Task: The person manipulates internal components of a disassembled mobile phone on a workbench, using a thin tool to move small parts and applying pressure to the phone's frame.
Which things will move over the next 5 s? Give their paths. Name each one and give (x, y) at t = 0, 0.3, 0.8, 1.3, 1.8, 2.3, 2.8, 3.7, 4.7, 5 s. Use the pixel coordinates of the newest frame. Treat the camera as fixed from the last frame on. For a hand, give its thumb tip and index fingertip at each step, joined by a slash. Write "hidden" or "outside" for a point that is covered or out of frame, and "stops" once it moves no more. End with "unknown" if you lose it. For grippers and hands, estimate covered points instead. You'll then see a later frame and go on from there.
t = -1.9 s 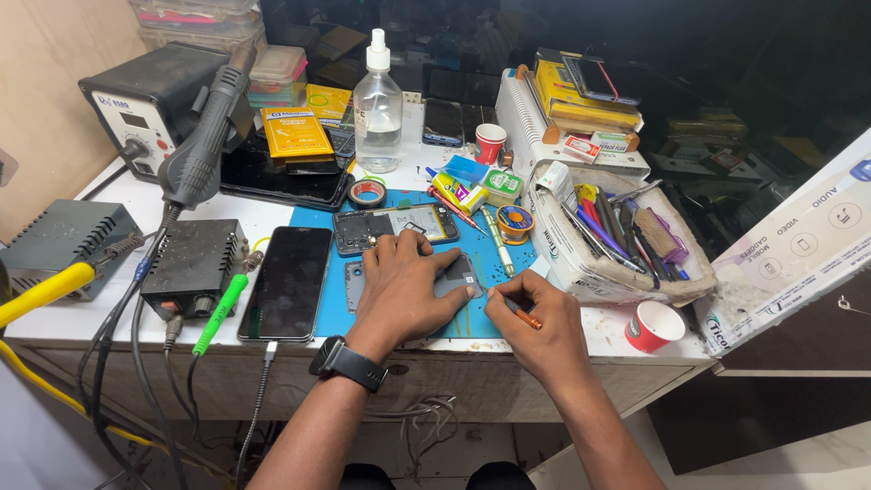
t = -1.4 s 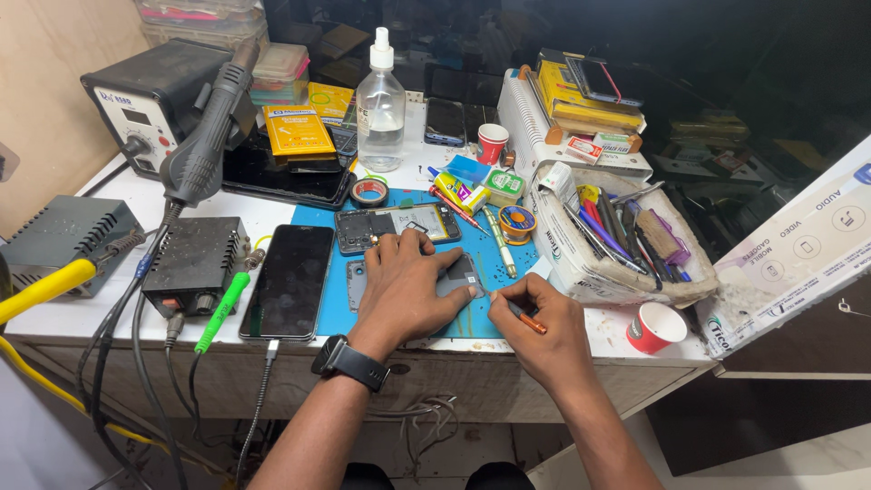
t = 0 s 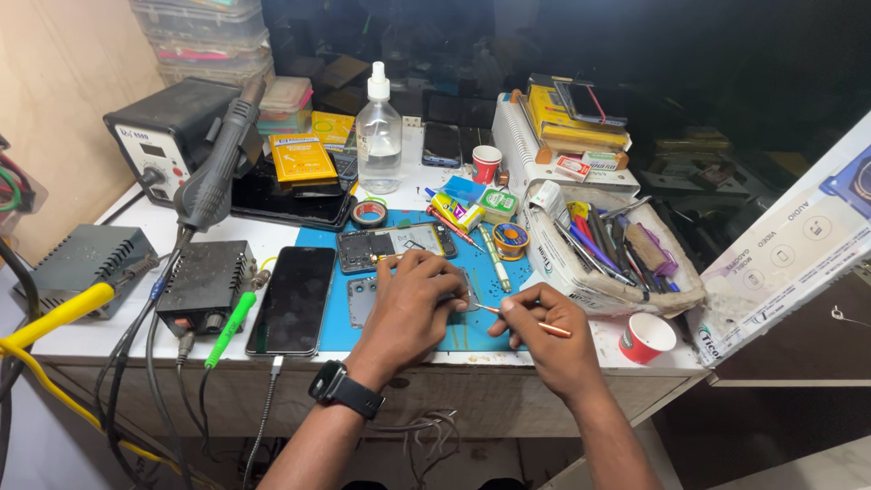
thin copper-handled craft knife: (528, 320) (563, 312) (568, 310) (518, 329) (512, 331) (516, 335) stops
left hand: (462, 307)/(460, 299) (470, 293)/(457, 288) (462, 281)/(457, 263) (452, 307)/(444, 278) (457, 309)/(452, 280) stops
right hand: (507, 307)/(505, 312) (539, 304)/(542, 293) (536, 303)/(532, 292) (491, 321)/(499, 314) (486, 322)/(493, 320) (487, 320)/(493, 320) (485, 327)/(490, 322) (486, 327)/(493, 323) stops

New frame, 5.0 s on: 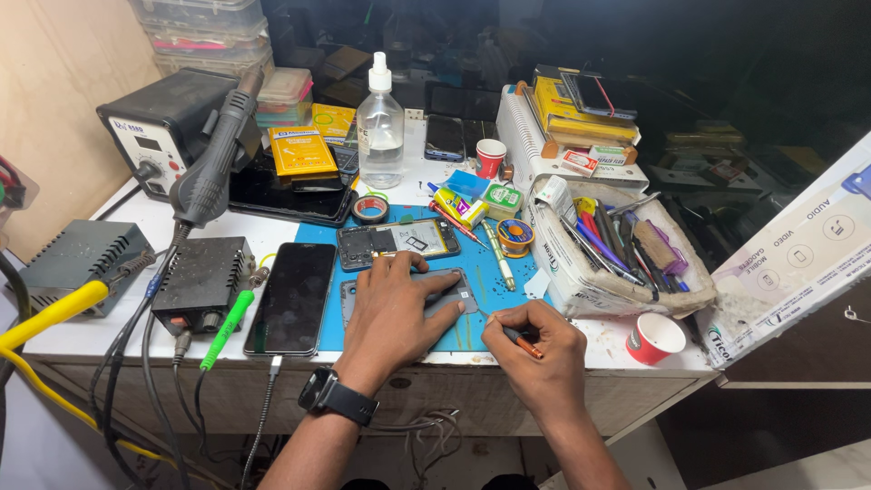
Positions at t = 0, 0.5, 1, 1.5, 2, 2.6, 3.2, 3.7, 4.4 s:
thin copper-handled craft knife: (517, 339) (517, 339) (519, 338) (520, 335) (532, 331) (553, 327) stops
left hand: (461, 309)/(453, 278) (461, 310)/(454, 278) (459, 309)/(453, 276) (458, 308)/(445, 272) (477, 308)/(477, 313) (481, 312)/(471, 306) (486, 285)/(485, 285) (485, 311)/(473, 301) (475, 314)/(474, 305)
right hand: (493, 323)/(501, 327) (491, 325)/(496, 323) (492, 320)/(498, 320) (493, 320)/(499, 318) (508, 317)/(512, 317) (531, 304)/(536, 308) (537, 305)/(542, 308) stops

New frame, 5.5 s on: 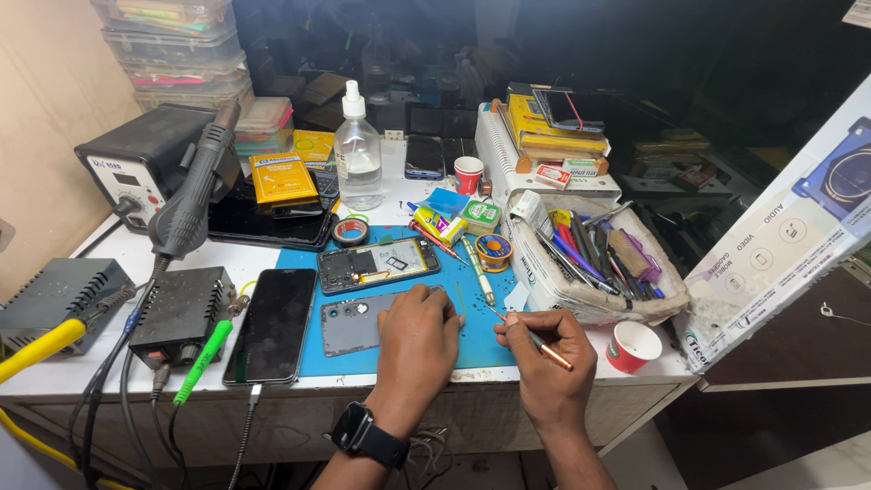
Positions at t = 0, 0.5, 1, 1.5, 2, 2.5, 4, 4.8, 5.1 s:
thin copper-handled craft knife: (536, 342) (535, 341) (535, 342) (530, 350) (498, 325) (500, 332) stops
left hand: (460, 321)/(449, 320) (454, 327)/(449, 324) (453, 336)/(447, 320) (453, 294)/(455, 283) (432, 311)/(426, 288) stops
right hand: (513, 320)/(517, 321) (512, 320)/(517, 323) (512, 321)/(518, 324) (502, 328)/(509, 328) (470, 322)/(476, 316) (472, 330)/(482, 328) (466, 325)/(474, 326) stops

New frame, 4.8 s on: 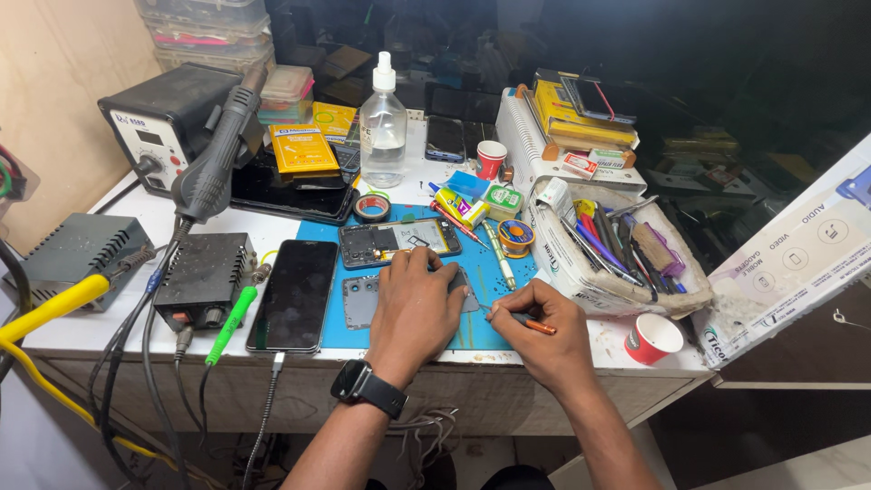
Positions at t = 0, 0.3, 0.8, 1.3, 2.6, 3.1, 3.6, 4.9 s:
thin copper-handled craft knife: (524, 320) (522, 320) (523, 319) (518, 318) (514, 314) (541, 289) (484, 306) (533, 297)
right hand: (495, 310)/(502, 312) (495, 310)/(501, 312) (494, 309)/(501, 308) (491, 309)/(499, 309) (492, 304)/(498, 305) (517, 267)/(504, 278) (478, 298)/(481, 293) (510, 277)/(490, 285)

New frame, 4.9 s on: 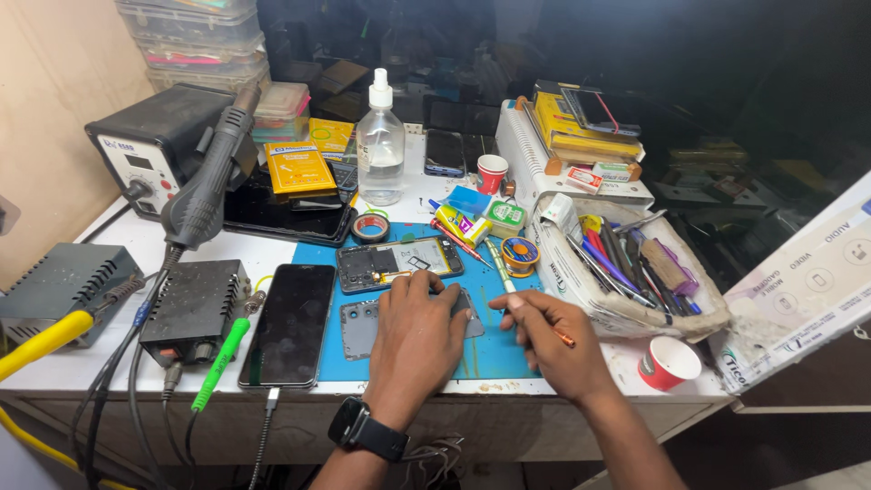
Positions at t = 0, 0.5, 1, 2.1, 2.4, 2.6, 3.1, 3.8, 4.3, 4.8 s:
thin copper-handled craft knife: (542, 323) (528, 337) stops
right hand: (518, 302)/(496, 310) (504, 331)/(506, 330) (497, 328)/(502, 330) stops

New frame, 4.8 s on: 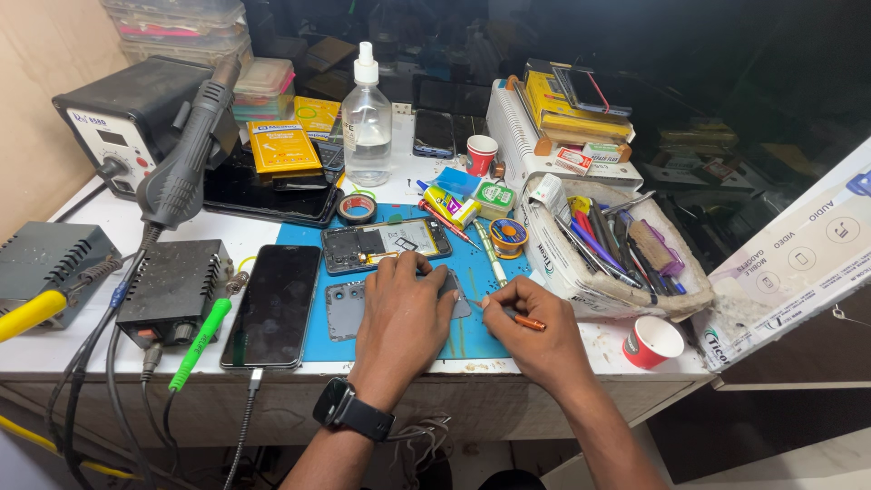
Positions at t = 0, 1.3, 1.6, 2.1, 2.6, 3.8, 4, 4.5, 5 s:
thin copper-handled craft knife: (513, 314) (510, 314) (514, 314) (535, 308) (574, 309) stops
left hand: (454, 296)/(444, 273) (453, 298)/(444, 273) (454, 299)/(447, 275) (517, 312)/(503, 309) (514, 291)/(498, 291) (455, 272)/(454, 280) (465, 261)/(462, 266) (445, 233)/(468, 251) (506, 288)/(493, 279)
right hand: (485, 305)/(490, 312) (487, 306)/(493, 313) (487, 304)/(492, 312) (510, 290)/(509, 297) (557, 282)/(560, 283) stops

